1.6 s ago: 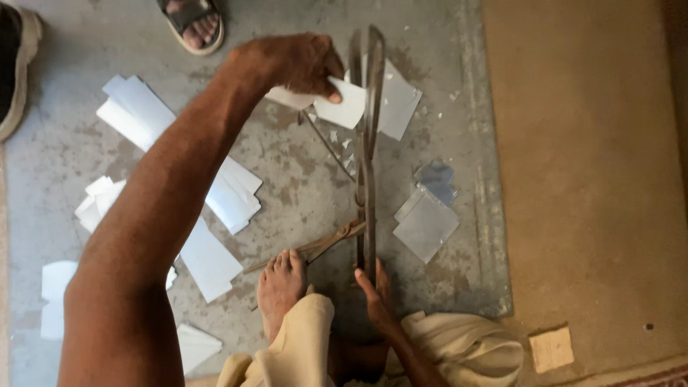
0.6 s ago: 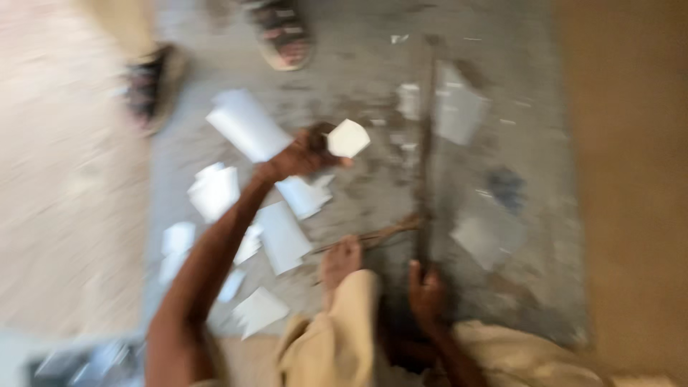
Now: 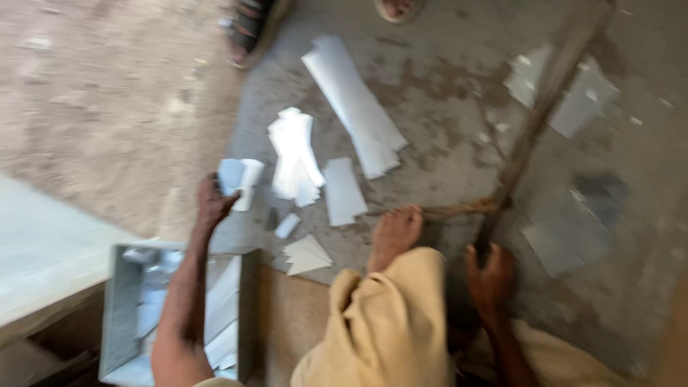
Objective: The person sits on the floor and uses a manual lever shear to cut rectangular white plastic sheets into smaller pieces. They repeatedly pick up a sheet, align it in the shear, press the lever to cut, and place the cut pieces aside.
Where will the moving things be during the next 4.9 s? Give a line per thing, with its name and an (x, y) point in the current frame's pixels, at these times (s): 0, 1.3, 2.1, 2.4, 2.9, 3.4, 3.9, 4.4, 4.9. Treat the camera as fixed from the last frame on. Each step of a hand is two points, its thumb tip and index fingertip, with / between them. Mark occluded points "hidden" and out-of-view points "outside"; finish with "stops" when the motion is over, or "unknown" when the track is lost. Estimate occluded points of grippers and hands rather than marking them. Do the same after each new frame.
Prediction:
large metal lever shears: (525, 145) (516, 180) (519, 179) (520, 187) stops
white notched sheet piece with rounded ends: (237, 181) (249, 188) stops
white rectangular sheet stack: (344, 191) (344, 191) (345, 187) (347, 186) (358, 182) (494, 193) (528, 175) (572, 161) (579, 151)
left hand: (250, 184)/(225, 167) (428, 231)/(417, 220) (361, 185)/(320, 187) (363, 180)/(331, 181) (366, 179)/(361, 183) (507, 179)/(514, 168) (517, 178)/(506, 168) (519, 175)/(553, 128) (529, 156)/(525, 123)
right hand: (468, 245)/(490, 241) (470, 263)/(482, 256) (500, 252)/(503, 246) (519, 261)/(519, 256) (525, 268)/(530, 262) (465, 246)/(509, 157) (533, 218)/(593, 134) (610, 204)/(645, 155) (600, 207)/(644, 157)

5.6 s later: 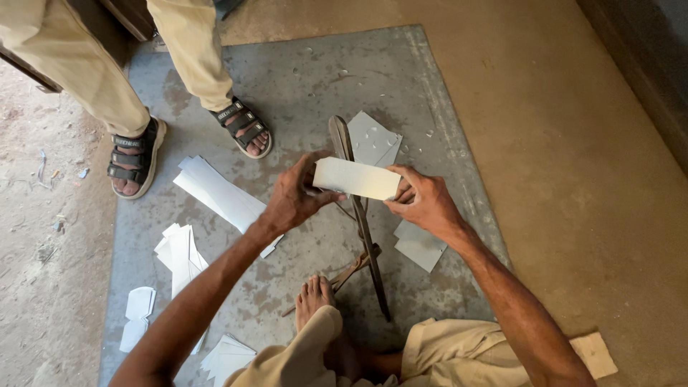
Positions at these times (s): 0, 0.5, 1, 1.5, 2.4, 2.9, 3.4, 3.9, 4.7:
large metal lever shears: (361, 218) (361, 218) (361, 218) (367, 209) (370, 207) (374, 219) stops
white rectangular sheet stack: (357, 178) (356, 193) (310, 105) (339, 142) (348, 150) stops
left hand: (337, 189)/(328, 153) (341, 187)/(341, 191) (292, 110)/(298, 110) (320, 140)/(326, 137) (334, 143)/(331, 123) (339, 144)/(339, 142) (331, 147)/(334, 149) (333, 161)/(340, 164) (333, 163)/(339, 173)
right hand: (387, 204)/(388, 169) (386, 215)/(385, 182) (383, 258)/(392, 256) (386, 315)/(384, 314) (383, 310)/(388, 300) (376, 307)/(380, 310) (388, 318)/(396, 300) (384, 303)/(395, 291) (372, 295)/(378, 302)

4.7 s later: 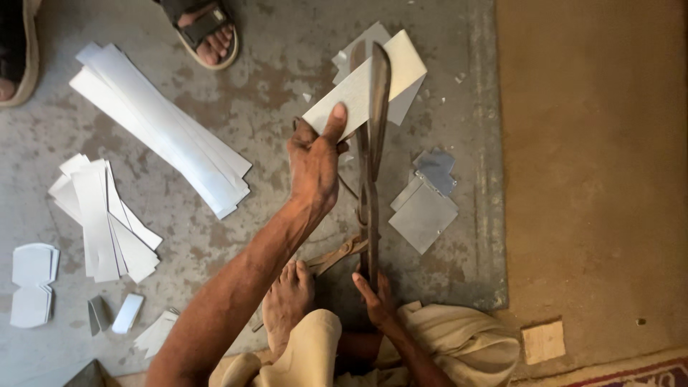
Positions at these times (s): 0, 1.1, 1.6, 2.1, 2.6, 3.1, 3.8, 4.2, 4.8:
white rectangular sheet stack: (363, 88) (312, 39) (372, 172) (375, 173) (378, 188) (369, 179) (323, 10) (361, 86) (366, 91)
left hand: (340, 108)/(341, 121) (291, 69)/(298, 70) (354, 153)/(367, 132) (350, 190)/(347, 173) (343, 210)/(353, 159) (347, 169)/(341, 170) (295, 17)/(286, 25) (343, 72)/(342, 71) (348, 75)/(347, 72)
right hand: (353, 271)/(356, 274) (371, 276)/(389, 250) (380, 177)/(396, 159) (391, 197)/(425, 145) (400, 210)/(418, 165) (389, 209)/(424, 158) (356, 280)/(361, 281) (358, 280)/(357, 274) (361, 278)/(359, 273)

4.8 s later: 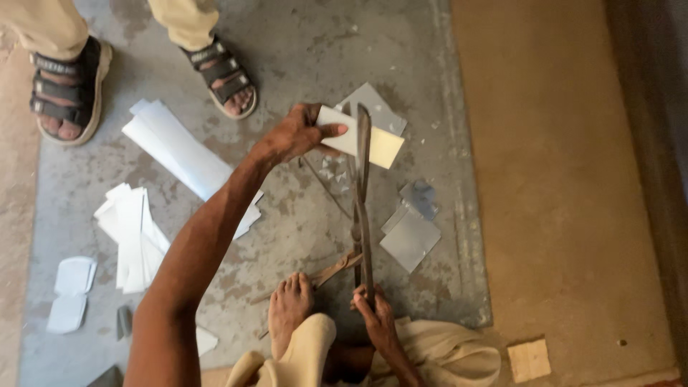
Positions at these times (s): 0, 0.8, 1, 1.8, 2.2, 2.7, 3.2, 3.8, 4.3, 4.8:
left hand: (344, 127)/(343, 124) (351, 129)/(348, 124) (351, 128)/(348, 125) (350, 128)/(346, 125) (350, 137)/(347, 128) (344, 138)/(343, 134) (334, 140)/(340, 143) (337, 147)/(338, 148) (337, 151)/(338, 154) (339, 159)/(339, 161)
right hand: (356, 295)/(354, 291) (351, 297)/(355, 281) (350, 295)/(352, 287) (349, 285)/(352, 278) (348, 291)/(348, 283) (362, 309)/(368, 285) (361, 309)/(366, 285) (349, 296)/(349, 285) (350, 288)/(354, 282) (351, 298)/(350, 284)

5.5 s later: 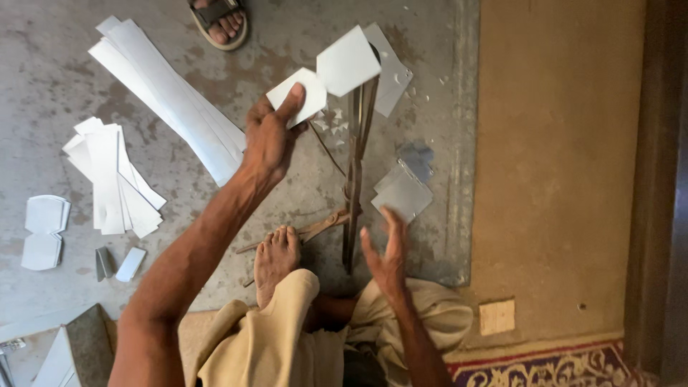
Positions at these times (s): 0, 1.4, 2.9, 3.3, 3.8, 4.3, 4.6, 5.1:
white rectangular sheet stack: (323, 78) (314, 99) (318, 112) (314, 104) (314, 102) (314, 115) (312, 112) (333, 172)
left hand: (298, 88)/(300, 91) (328, 84)/(319, 84) (336, 108)/(337, 95) (337, 105)/(343, 90) (336, 103)/(340, 86) (334, 119)/(344, 107) (333, 118)/(338, 105) (336, 161)/(324, 165)
right hand: (363, 228)/(382, 205) (343, 265)/(345, 261) (341, 257)/(341, 245) (341, 257)/(345, 238) (346, 251)/(350, 249) (348, 267)/(351, 286) (345, 251)/(347, 269) (339, 239)/(367, 218)

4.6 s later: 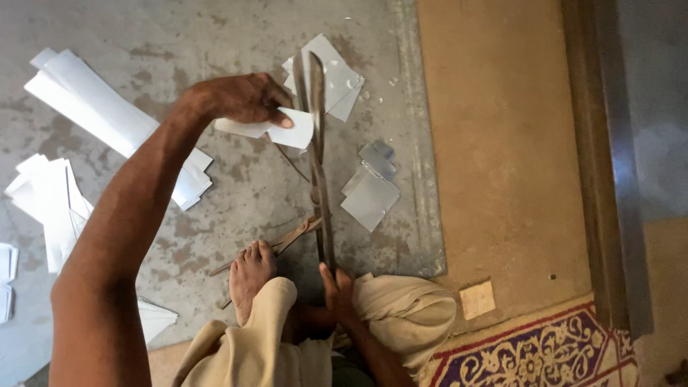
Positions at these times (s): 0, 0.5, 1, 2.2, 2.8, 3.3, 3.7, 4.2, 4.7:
white rectangular sheet stack: (267, 124) (295, 179) (296, 209) (272, 117) (269, 114) (271, 111) (269, 114) (271, 123) (254, 133)
left hand: (288, 127)/(292, 114) (296, 167)/(285, 173) (302, 193)/(288, 161) (287, 103)/(279, 102) (291, 104)/(285, 95) (289, 107)/(285, 98) (290, 112)/(294, 100) (290, 127)/(300, 110) (275, 137)/(272, 121)
right hand: (320, 257)/(324, 274) (310, 244)/(335, 219) (303, 229)/(324, 202) (318, 262)/(323, 246) (318, 261)/(323, 242) (316, 254)/(316, 251) (317, 263)/(317, 252) (330, 274)/(331, 291) (313, 250)/(311, 243)

